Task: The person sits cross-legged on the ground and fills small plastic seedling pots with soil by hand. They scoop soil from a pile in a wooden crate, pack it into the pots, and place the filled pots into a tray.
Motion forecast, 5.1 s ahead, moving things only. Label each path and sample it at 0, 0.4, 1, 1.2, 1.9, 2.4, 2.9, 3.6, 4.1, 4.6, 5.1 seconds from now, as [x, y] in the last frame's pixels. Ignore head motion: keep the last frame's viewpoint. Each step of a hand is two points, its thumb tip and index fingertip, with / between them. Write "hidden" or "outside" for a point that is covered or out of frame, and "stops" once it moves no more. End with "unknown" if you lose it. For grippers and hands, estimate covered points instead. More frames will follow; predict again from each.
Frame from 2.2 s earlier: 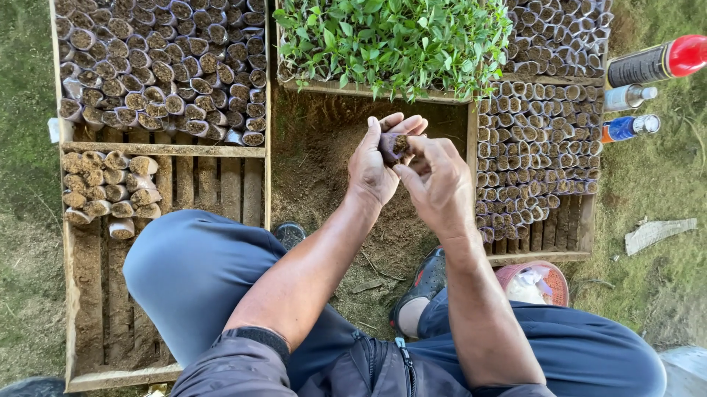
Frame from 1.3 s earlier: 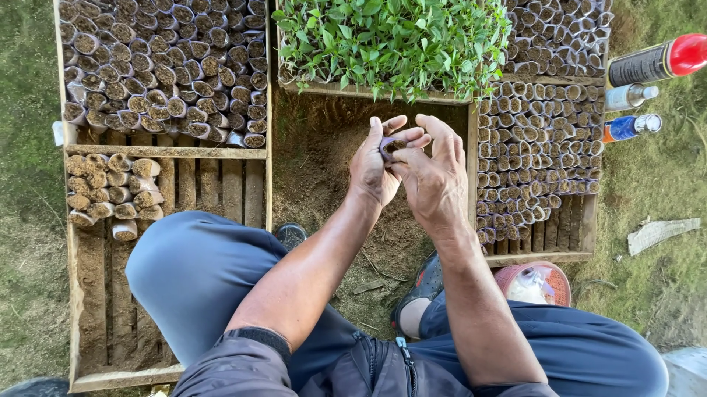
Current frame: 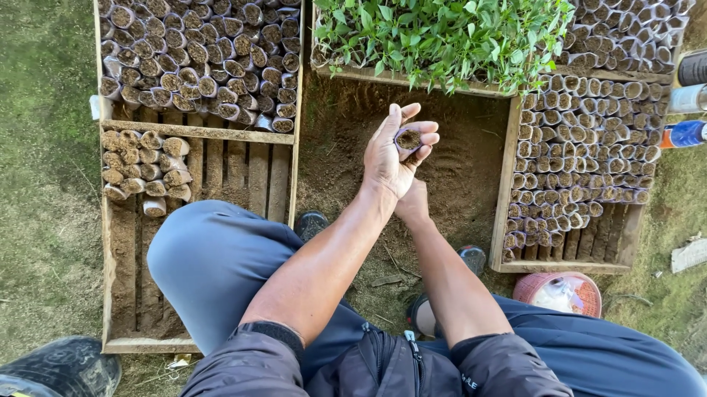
small soil-filled plastic seedling pot: [408, 142] [417, 141] [431, 145] [435, 140] [451, 145] [495, 157] [603, 216] [547, 227] hidden hidden hidden
left hand: [388, 106]/[411, 109] [396, 108]/[417, 109] [415, 111]/[436, 110] [414, 104]/[438, 100] [440, 111]/[467, 98] [442, 120]/[423, 127] [461, 160]/[425, 154] [453, 159]/[424, 153] [452, 165]/[426, 160] stops
right hand: [392, 187]/[396, 181] [460, 147]/[454, 141] [465, 140]/[461, 136] [443, 158]/[463, 147] [444, 153]/[468, 124] [478, 160]/[497, 139] [589, 212]/[606, 206] [542, 239]/[546, 221] [548, 227]/[547, 226] [554, 225]/[553, 224] [553, 224]/[556, 223]

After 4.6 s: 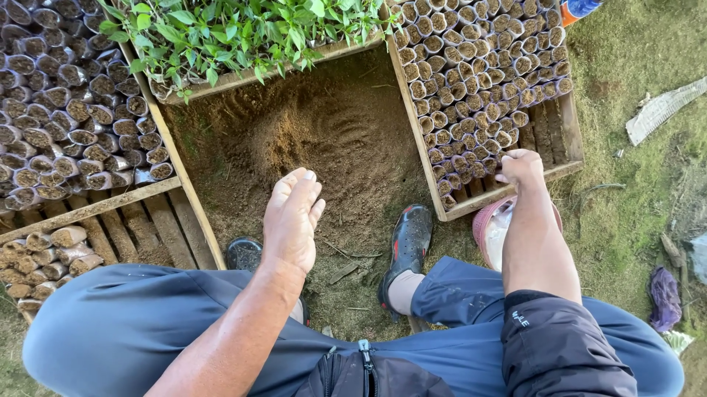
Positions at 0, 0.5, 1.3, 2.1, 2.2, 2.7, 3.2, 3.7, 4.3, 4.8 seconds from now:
small translucent purple plastic seedling pot: hidden hidden hidden hidden hidden hidden hidden [514, 201] [499, 189] [385, 189]
left hand: [311, 176]/[304, 170] [310, 178]/[302, 170] [309, 178]/[302, 173] [335, 164]/[324, 158] [335, 164]/[324, 158] [340, 162]/[328, 156] [351, 176]/[339, 170] [342, 175]/[335, 170] [371, 199]/[365, 187] [373, 193]/[372, 186]
right hand: [506, 157]/[507, 155] [504, 157]/[507, 154] [505, 154]/[506, 153] [536, 226]/[539, 223] [535, 225]/[544, 225] [520, 222]/[521, 218] [533, 237]/[527, 217] [523, 229]/[519, 212] [496, 192]/[493, 169] [379, 192]/[392, 169]

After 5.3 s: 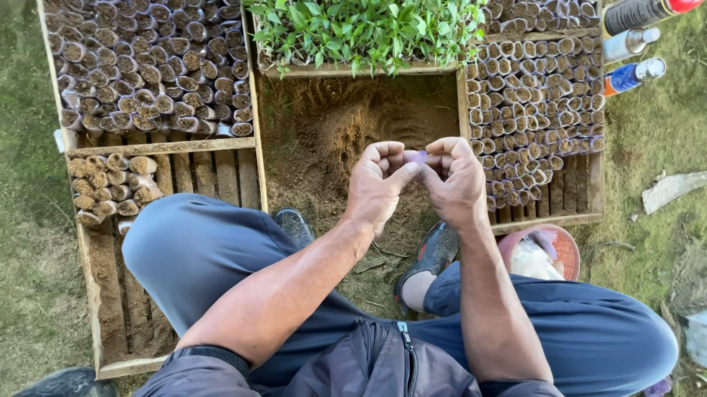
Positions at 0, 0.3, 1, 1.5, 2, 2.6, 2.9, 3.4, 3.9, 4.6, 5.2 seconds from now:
small translucent purple plastic seedling pot: [415, 159] [409, 155] [405, 157] [403, 158] [405, 147] [401, 156] [396, 156] [395, 161] [394, 155] [396, 154] [401, 153]
left hand: [414, 166]/[401, 147] [398, 158]/[382, 142] [395, 161]/[385, 140] [390, 152]/[379, 136] [410, 163]/[403, 158] [390, 162]/[393, 163] [381, 154]/[383, 146] [382, 135]/[394, 145] [387, 144]/[389, 140] [379, 146]/[385, 140] [389, 147]/[390, 150]
right hand: [419, 165]/[437, 149] [406, 163]/[417, 148] [405, 161]/[412, 165] [419, 154]/[415, 157] [417, 150]/[409, 155] [418, 152]/[413, 155] [415, 155]/[412, 159] [412, 145]/[409, 157] [411, 142]/[410, 153] [413, 142]/[410, 154] [416, 145]/[412, 154]

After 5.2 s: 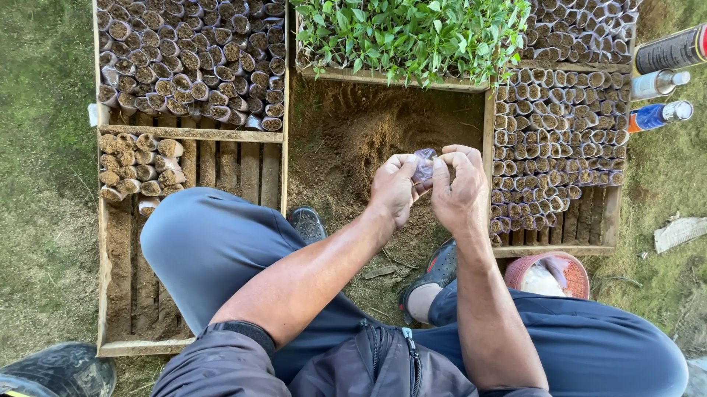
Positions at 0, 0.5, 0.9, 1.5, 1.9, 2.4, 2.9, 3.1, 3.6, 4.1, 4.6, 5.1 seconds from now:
small translucent purple plastic seedling pot: [423, 165] [418, 163] [420, 161] [419, 159] [416, 163] [415, 167] [419, 171] [420, 170] [419, 164] [409, 163] [389, 148] [326, 131]
left hand: [410, 159]/[411, 161] [412, 148]/[411, 151] [411, 150]/[408, 156] [421, 169]/[418, 169] [410, 168]/[413, 177] [399, 161]/[402, 165] [401, 155]/[420, 152] [405, 151]/[424, 152] [406, 155]/[420, 157] [402, 152]/[409, 155] [374, 134]/[387, 140] [304, 117]/[324, 121]
right hand: [441, 160]/[436, 168] [412, 175]/[421, 172] [417, 170]/[422, 173] [428, 164]/[422, 164] [417, 172]/[420, 161] [417, 166]/[415, 173] [410, 174]/[414, 177] [411, 172]/[413, 179] [413, 175]/[411, 174] [398, 173]/[403, 175] [445, 149]/[444, 137] [418, 152]/[413, 124]

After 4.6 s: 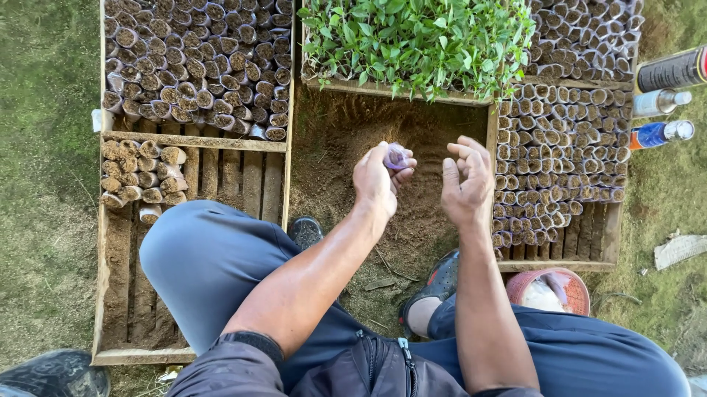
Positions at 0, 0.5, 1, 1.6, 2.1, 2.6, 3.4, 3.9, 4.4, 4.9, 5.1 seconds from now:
small translucent purple plastic seedling pot: [395, 158] [335, 141] [350, 138] [388, 145] [404, 148] [410, 154] [419, 166] stops
left hand: [381, 143]/[394, 149] [313, 127]/[333, 131] [331, 125]/[352, 129] [372, 128]/[389, 134] [390, 133]/[403, 140] [397, 138]/[406, 144] [413, 145]/[423, 157] [393, 146]/[421, 161] [387, 145]/[419, 160] [388, 145]/[420, 162] [382, 143]/[422, 160]
right hand: [451, 160]/[450, 147] [422, 160]/[418, 132] [406, 161]/[391, 133] [417, 169]/[412, 155] [407, 181]/[403, 189] [438, 171]/[435, 160] [435, 175]/[423, 167] [434, 175]/[422, 167] [434, 179]/[420, 167] [436, 175]/[422, 161] [444, 174]/[429, 163]

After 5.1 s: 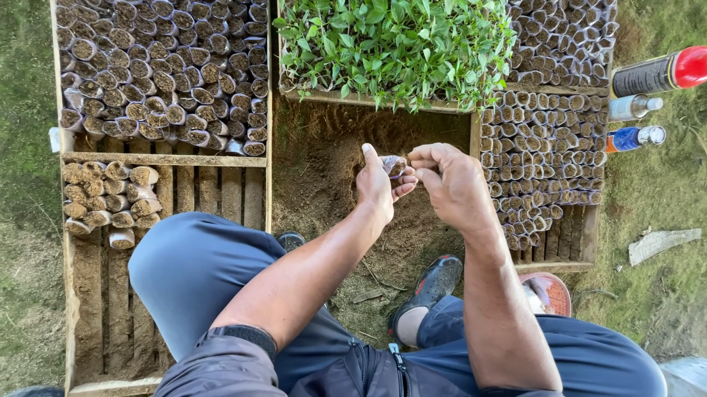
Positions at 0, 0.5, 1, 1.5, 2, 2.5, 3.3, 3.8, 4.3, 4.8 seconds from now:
left hand: [360, 147]/[400, 162] [359, 146]/[396, 160] [372, 142]/[392, 153] [372, 138]/[399, 152] [374, 138]/[399, 149] [385, 135]/[405, 149] [370, 135]/[397, 144] [382, 140]/[400, 148] [376, 138]/[397, 148] [376, 140]/[393, 148]
right hand: [423, 176]/[409, 165] [401, 171]/[397, 175] [397, 173]/[399, 162] [396, 178]/[397, 161] [398, 170]/[398, 168] [399, 173]/[403, 163] [401, 161]/[405, 158] [413, 151]/[412, 157] [429, 163]/[392, 154] [429, 158]/[399, 157]

